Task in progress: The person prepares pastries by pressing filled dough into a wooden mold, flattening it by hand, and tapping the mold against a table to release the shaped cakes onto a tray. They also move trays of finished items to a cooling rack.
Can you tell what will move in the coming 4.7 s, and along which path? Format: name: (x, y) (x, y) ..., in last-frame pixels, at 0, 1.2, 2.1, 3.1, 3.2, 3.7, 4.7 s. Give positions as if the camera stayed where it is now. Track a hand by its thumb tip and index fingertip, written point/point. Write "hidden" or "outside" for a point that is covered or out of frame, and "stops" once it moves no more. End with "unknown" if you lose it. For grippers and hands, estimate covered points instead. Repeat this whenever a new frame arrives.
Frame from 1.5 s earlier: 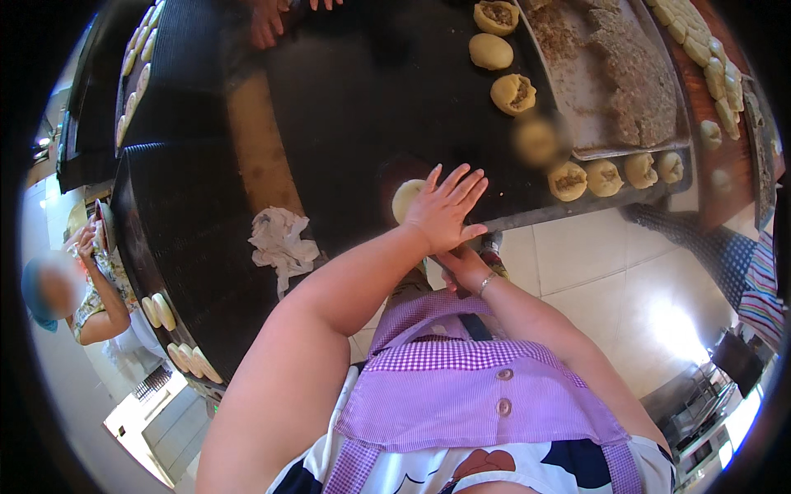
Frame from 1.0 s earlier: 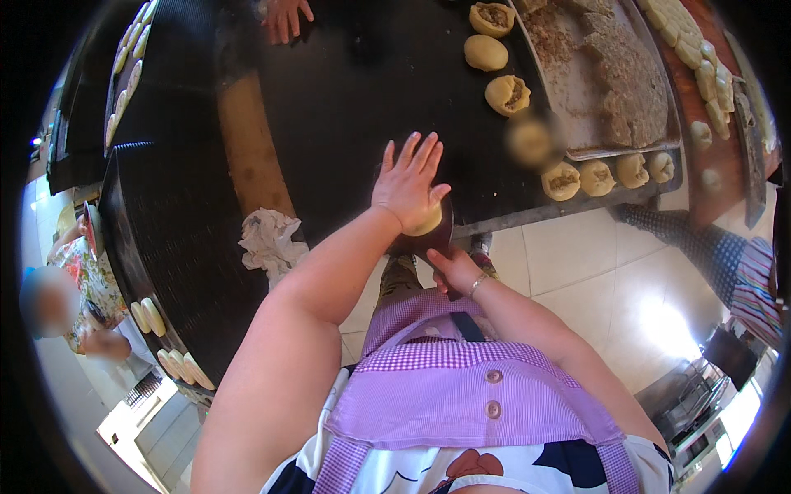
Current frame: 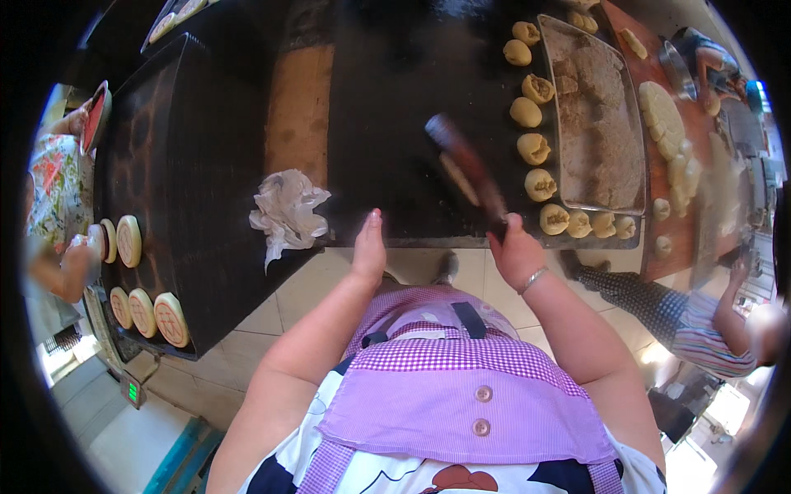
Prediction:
dark wooden pastry mold: (467, 168) (478, 192) (541, 309) (488, 238) (467, 227) (447, 227) (432, 216)
round molded dough cake: (460, 179) (147, 247) (153, 236) stops
filled dough pastry: (554, 219) (554, 219) (554, 219) (400, 199) (388, 191) (398, 193) hidden
left hand: (375, 209)/(380, 205) (135, 234)/(136, 212) (529, 244)/(545, 202) (408, 211)/(410, 193) (391, 195)/(390, 178) (401, 200)/(406, 183) (472, 224)/(482, 200)
right hand: (492, 234)/(509, 218) (505, 239)/(515, 222) (521, 351)/(532, 347) (475, 285)/(480, 285) (461, 274)/(464, 276) (434, 268)/(427, 276) (425, 259)/(423, 270)

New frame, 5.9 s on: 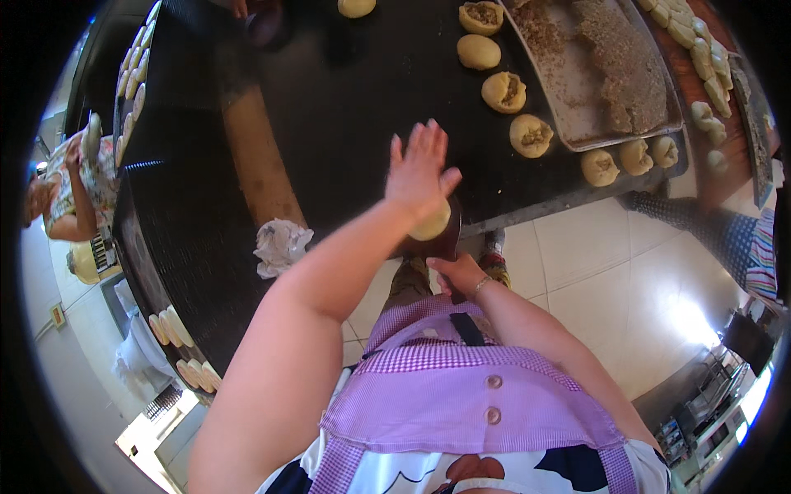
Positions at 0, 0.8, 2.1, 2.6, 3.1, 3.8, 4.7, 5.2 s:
dark wooden pastry mold: (435, 230) (418, 220) (412, 206) (412, 212) (420, 208) (409, 175) (452, 175) (448, 184)
filled dough pastry: (429, 219) (417, 212) (409, 200) (408, 207) (411, 197) hidden (187, 298) (169, 249)
left hand: (456, 180)/(453, 143) (422, 210)/(416, 168) (419, 251)/(433, 209) (414, 234)/(402, 189) (376, 238)/(353, 212) (369, 218)/(420, 206) (172, 303)/(168, 282) (155, 239)/(160, 227)
right hand: (428, 263)/(436, 268) (416, 256)/(436, 276) (419, 252)/(434, 269) (417, 251)/(436, 270) (436, 244)/(454, 239) (477, 218)/(490, 199) (497, 223)/(510, 200) (480, 239)/(500, 210)

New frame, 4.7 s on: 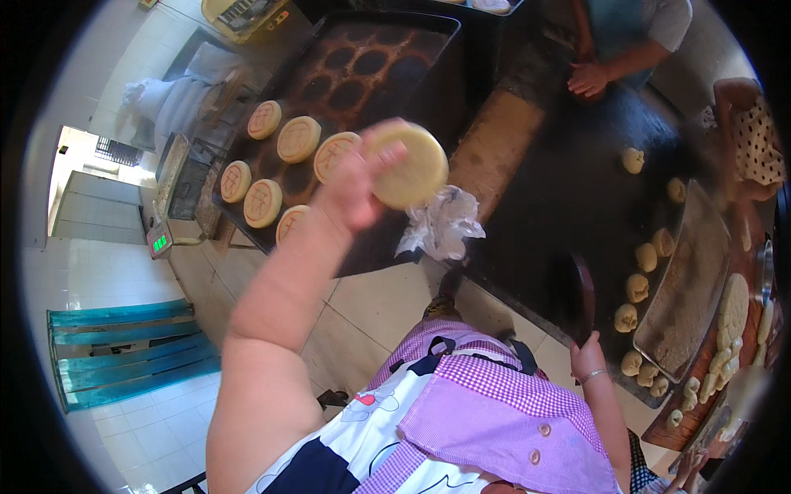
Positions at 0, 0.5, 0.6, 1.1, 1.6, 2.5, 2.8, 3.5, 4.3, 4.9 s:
dark wooden pastry mold: (576, 296) (574, 299) (576, 302) (566, 352) (572, 414) (549, 306) (545, 298) stops
filled dough pastry: (407, 165) (382, 101) (384, 98) (391, 91) stops
filled dough pastry: (625, 317) (625, 317) (625, 317) (625, 317) (619, 315) (530, 250) (529, 275) (564, 285) (563, 293) (562, 299)
left hand: (405, 153)/(407, 132) (392, 81)/(397, 80) (396, 77)/(401, 73) (568, 282)/(598, 263) (606, 325)/(627, 307) (531, 255)/(533, 250) (524, 279)/(535, 273) (570, 273)/(569, 271) (563, 307)/(569, 304) (558, 297)/(573, 297)
right hand: (573, 344)/(587, 338) (564, 343)/(583, 338) (560, 344)/(579, 339) (535, 390)/(547, 391) (544, 439)/(549, 442) (532, 335)/(525, 337) (532, 320)/(509, 336) (532, 313)/(509, 331) stops

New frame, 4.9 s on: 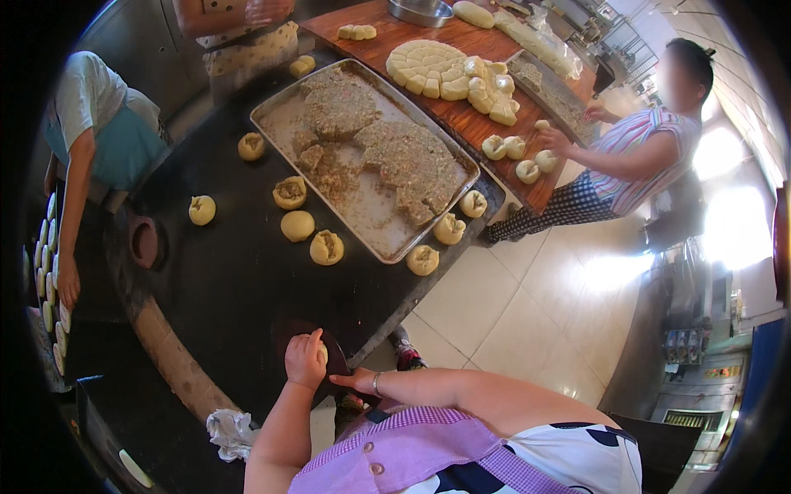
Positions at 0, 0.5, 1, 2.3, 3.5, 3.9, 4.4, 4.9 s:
dark wooden pastry mold: (319, 357) (328, 356) (319, 354) (314, 356) (321, 359) (322, 353) (274, 323) (274, 323)
filled dough pastry: (316, 353) (317, 354) (318, 355) (317, 354) (308, 355) (313, 354) (254, 327) (254, 327)
black baking tray of twelve stamped cakes: hidden hidden hidden hidden (80, 337) (80, 337) (80, 337) (123, 297)
left hand: (319, 347)/(322, 332) (335, 342)/(323, 316) (325, 328)/(307, 302) (332, 359)/(306, 327) (340, 388)/(334, 355) (332, 370)/(307, 336) (156, 397)/(163, 382) (117, 363)/(132, 370)
right hand: (330, 375)/(357, 396) (329, 377)/(353, 394) (328, 377)/(352, 394) (329, 376)/(356, 392) (335, 379)/(355, 391) (337, 374)/(356, 391) (349, 266)/(349, 265) (292, 142)/(309, 155)

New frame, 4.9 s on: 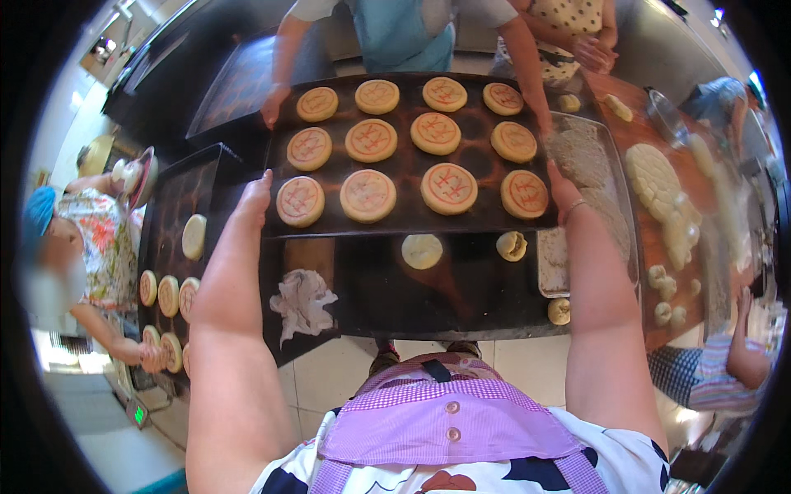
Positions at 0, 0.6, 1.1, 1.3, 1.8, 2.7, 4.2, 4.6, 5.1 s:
black baking tray of twelve stamped cakes: (405, 151) (308, 482) outside outside outside (375, 492) hidden hidden hidden
left hand: (272, 170)/(275, 185) (281, 423)/(296, 417) outside outside outside (477, 458)/(478, 447) (443, 456)/(444, 452) (456, 457)/(454, 454) (364, 450)/(363, 444)
right hand: (555, 163)/(551, 179) (532, 218)/(531, 207) (301, 293)/(319, 260) (260, 342)/(286, 325) (209, 375)/(231, 354) (330, 422)/(334, 403) (388, 425)/(389, 421) (396, 361)/(392, 357) (449, 375)/(446, 366)

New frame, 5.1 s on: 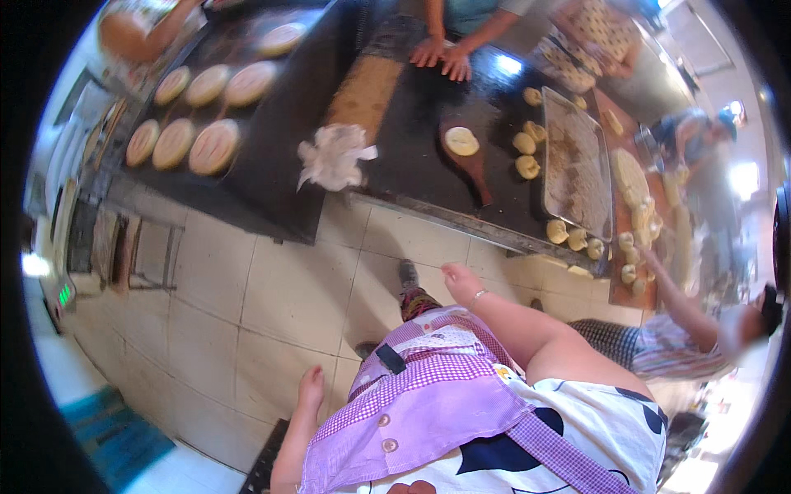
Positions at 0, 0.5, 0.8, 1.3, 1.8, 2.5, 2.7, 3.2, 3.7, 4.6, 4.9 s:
dark wooden pastry mold: (463, 149) (463, 149) (463, 149) (463, 149) (463, 149) (445, 182) (439, 195) (446, 179) (495, 111) (458, 141) (456, 155)
filled dough pastry: (461, 141) (461, 141) (461, 140) (461, 145) (462, 151) (452, 170) (457, 162) (471, 140) (486, 117) hidden hidden
left hand: (324, 371)/(321, 365) (448, 169)/(442, 143) (454, 167)/(460, 148) (443, 170)/(462, 150) (446, 180)/(462, 159) (444, 214)/(463, 195) (463, 199)/(476, 178) (467, 198)/(475, 175) (423, 154)/(411, 134) (417, 167)/(448, 182) (421, 169)/(455, 182)
right hand: (447, 277)/(443, 269) (460, 184)/(475, 162) (450, 177)/(463, 158) (448, 171)/(461, 155) (455, 201)/(473, 186) (425, 232)/(430, 249) (417, 233)/(420, 252) (431, 214)/(424, 232) (493, 164)/(506, 163) (497, 183)/(498, 172) (497, 197)/(501, 183)

